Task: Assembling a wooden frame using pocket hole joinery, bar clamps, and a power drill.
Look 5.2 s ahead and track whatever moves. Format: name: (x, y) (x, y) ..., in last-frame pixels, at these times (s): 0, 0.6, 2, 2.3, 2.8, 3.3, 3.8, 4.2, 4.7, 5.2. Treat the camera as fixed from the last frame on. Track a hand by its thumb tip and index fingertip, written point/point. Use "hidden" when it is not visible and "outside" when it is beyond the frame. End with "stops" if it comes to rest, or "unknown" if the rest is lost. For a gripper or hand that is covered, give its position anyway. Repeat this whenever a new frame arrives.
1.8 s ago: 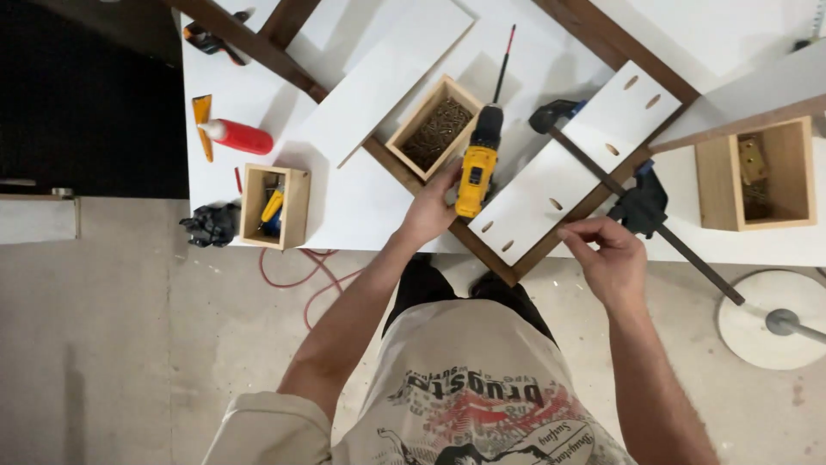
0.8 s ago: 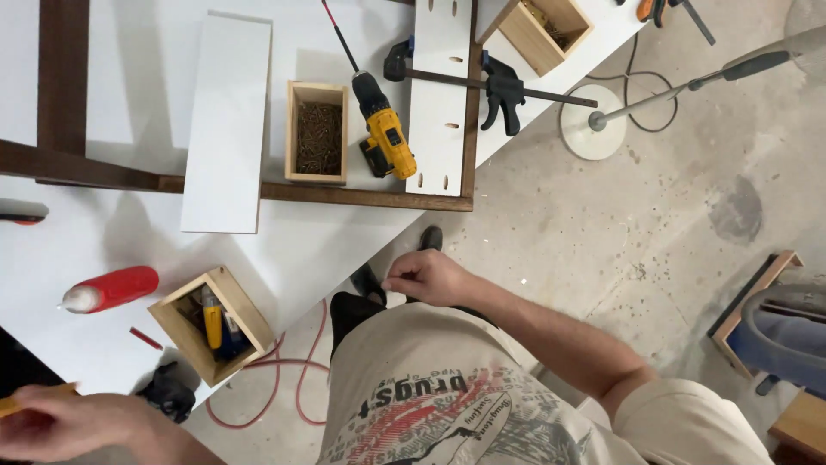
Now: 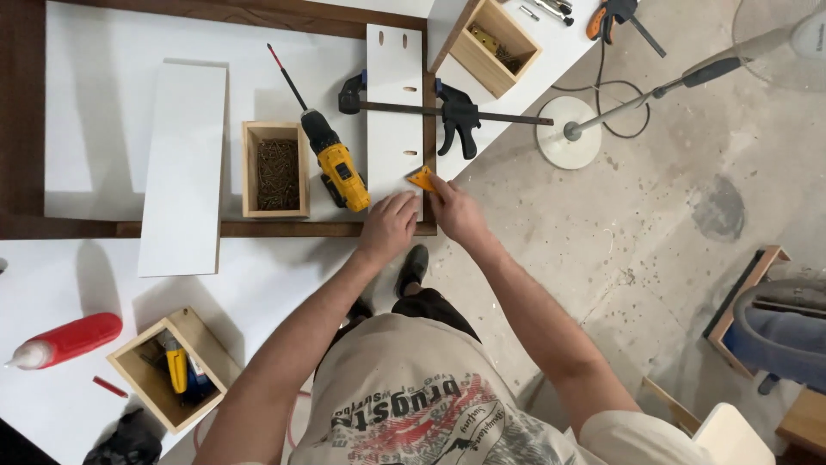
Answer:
yellow scraper: (425, 181) (431, 163) (419, 164) (425, 166) (437, 125) (414, 128) (410, 129) (410, 128) (496, 130) (508, 193)
left hand: (417, 212)/(420, 200) (424, 179)/(421, 171) (408, 179)/(414, 165) (419, 182)/(420, 168) (414, 172)/(407, 160) (417, 143)/(407, 140) (412, 146)/(406, 146) (410, 144)/(403, 144) (434, 191)/(427, 213) (451, 213)/(433, 227)
right hand: (433, 196)/(432, 178) (434, 182)/(427, 166) (415, 189)/(413, 170) (431, 186)/(424, 169) (441, 132)/(429, 122) (416, 145)/(412, 134) (414, 147)/(410, 135) (413, 148)/(408, 136) (491, 145)/(495, 129) (487, 200)/(492, 203)

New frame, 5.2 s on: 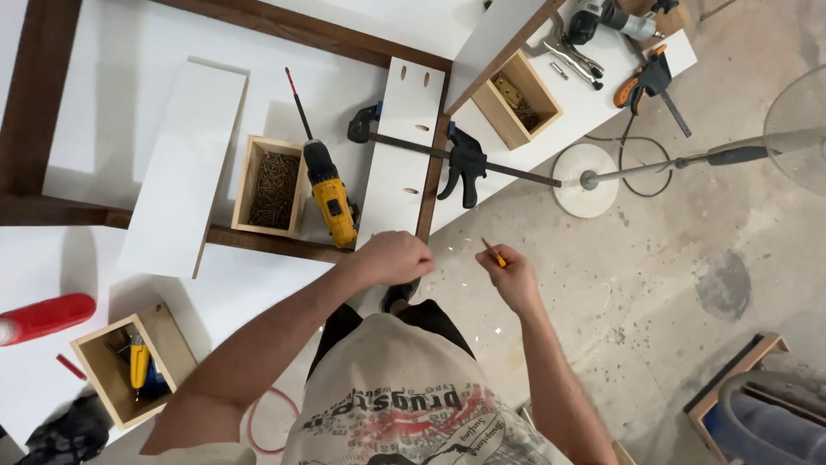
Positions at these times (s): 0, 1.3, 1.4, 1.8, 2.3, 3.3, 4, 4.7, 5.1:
yellow scraper: (497, 257) (482, 321) (476, 317) (358, 299) (241, 282) (244, 289) stops
left hand: (435, 266)/(415, 276) (432, 292)/(430, 234) (418, 319)/(418, 303) (367, 318)/(363, 316) (253, 291)/(242, 287) (359, 255)/(352, 251) (336, 290)/(335, 267) (325, 235)/(307, 205) (323, 235)/(308, 208)
right hand: (477, 257)/(481, 261) (474, 314)/(465, 311) (466, 313)/(457, 308) (364, 320)/(363, 292) (317, 322)/(321, 319) (405, 261)/(420, 259) (318, 233)/(328, 195) (443, 163)/(487, 167) (445, 163)/(478, 168)

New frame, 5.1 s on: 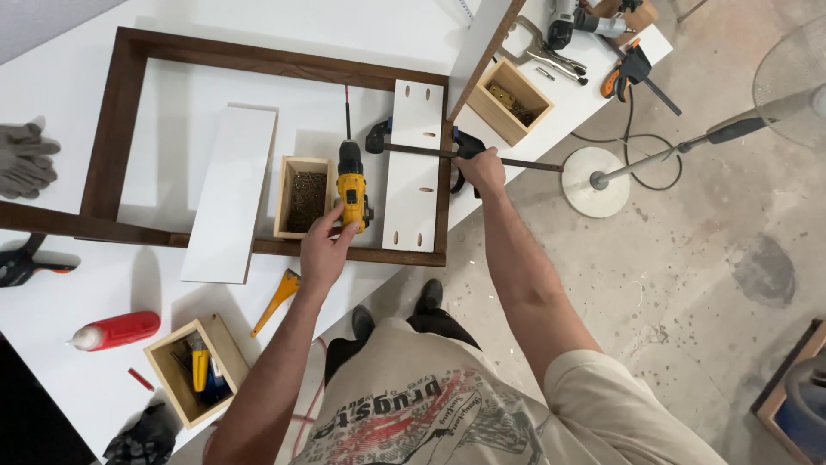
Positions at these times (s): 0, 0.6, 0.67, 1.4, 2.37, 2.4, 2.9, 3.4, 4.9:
black and blue bar clamp: (467, 152) (470, 152) (471, 153) (470, 158) (504, 190) (510, 194) (602, 139) (544, 49) (531, 29)
gray nail gun: (577, 21) (577, 21) (577, 21) (577, 21) (577, 21) (577, 21) (577, 21) (577, 21) outside
left hand: (356, 222)/(340, 203) (358, 222)/(343, 204) (349, 210)/(339, 201) (363, 144)/(367, 140) (315, 145)/(318, 143) (310, 148)/(313, 144) (398, 278)/(394, 257) (441, 262)/(411, 242) (465, 212)/(431, 228)
right hand: (455, 160)/(485, 161) (457, 162)/(488, 163) (458, 160)/(491, 164) (459, 167)/(483, 185) (489, 193)/(509, 209) (492, 198)/(513, 214) (595, 140)/(594, 152) (531, 73)/(541, 43) outside/(557, 3)

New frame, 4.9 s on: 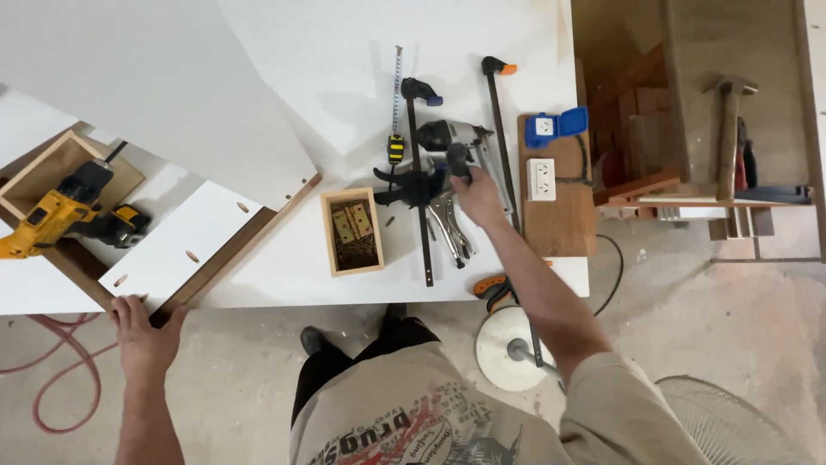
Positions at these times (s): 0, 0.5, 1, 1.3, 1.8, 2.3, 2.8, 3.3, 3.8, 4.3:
long black and orange bar clamp: (514, 213) (514, 213) (418, 271) (402, 304) outside outside outside outside (3, 293) (87, 231)
gray nail gun: (456, 142) (441, 174) stops
left hand: (183, 308)/(139, 298) (184, 302)/(131, 293) (185, 302)/(130, 295) (188, 299)/(138, 289) (166, 323)/(140, 310) outside/(16, 456) outside unknown
right hand: (455, 178)/(458, 177) (500, 185)/(505, 180) (521, 227)/(532, 218) (534, 214)/(547, 211) (495, 291)/(501, 311) (390, 424)/(407, 426) outside (3, 367)/outside (111, 254)/(94, 230) (343, 171)/(350, 172)

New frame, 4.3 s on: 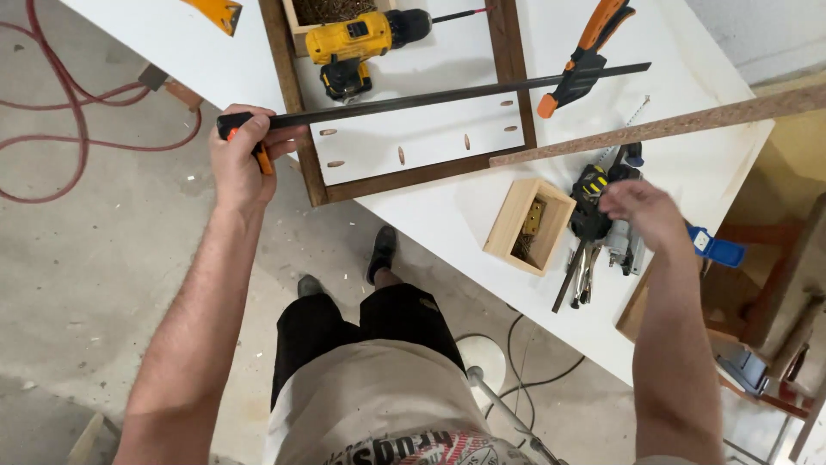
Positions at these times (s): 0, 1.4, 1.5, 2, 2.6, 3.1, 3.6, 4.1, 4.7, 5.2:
long black and orange bar clamp: (432, 99) (441, 89) (440, 87) (458, 79) (456, 94) (459, 94) (460, 95) (437, 102) stops
left hand: (263, 117)/(267, 119) (268, 101)/(268, 115) (270, 96)/(269, 112) (263, 72)/(270, 101) (376, 149)/(377, 141) (423, 111)/(388, 125) (422, 107)/(386, 125) (416, 111)/(387, 120) (431, 119)/(406, 114) (522, 107)/(498, 107)
right hand: (612, 192)/(603, 192) (533, 53)/(554, 49) (539, 31)/(557, 35) (543, 24)/(564, 44) (543, 21)/(562, 41) (543, 20)/(561, 39) (544, 20)/(564, 42) (534, 26)/(557, 37) stops

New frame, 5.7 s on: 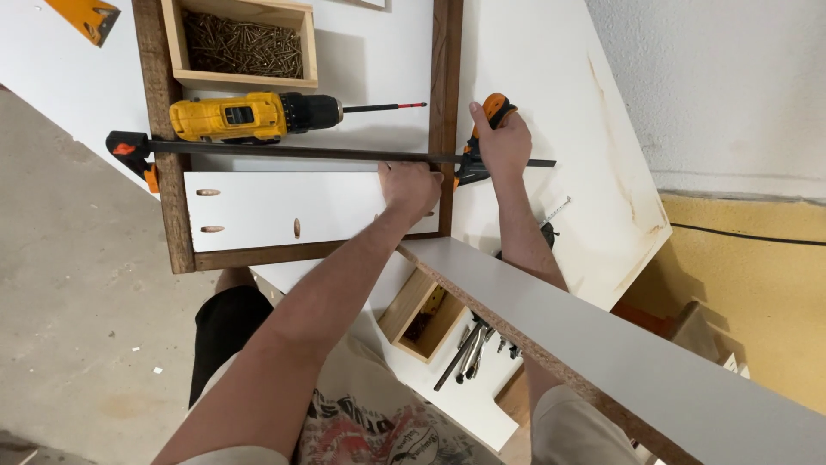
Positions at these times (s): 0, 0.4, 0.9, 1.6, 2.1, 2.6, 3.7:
left hand: (425, 183)/(423, 189) (429, 179)/(425, 189) (435, 184)/(425, 186) (446, 221)/(421, 174) (432, 193)/(420, 174) (522, 72)/(515, 112) (271, 278)/(281, 269)
right hand: (469, 108)/(493, 121) (471, 106)/(490, 123) (476, 105)/(490, 121) (477, 107)/(494, 123) (478, 107)/(488, 124) (481, 117)/(490, 125) (536, 219)/(538, 210)

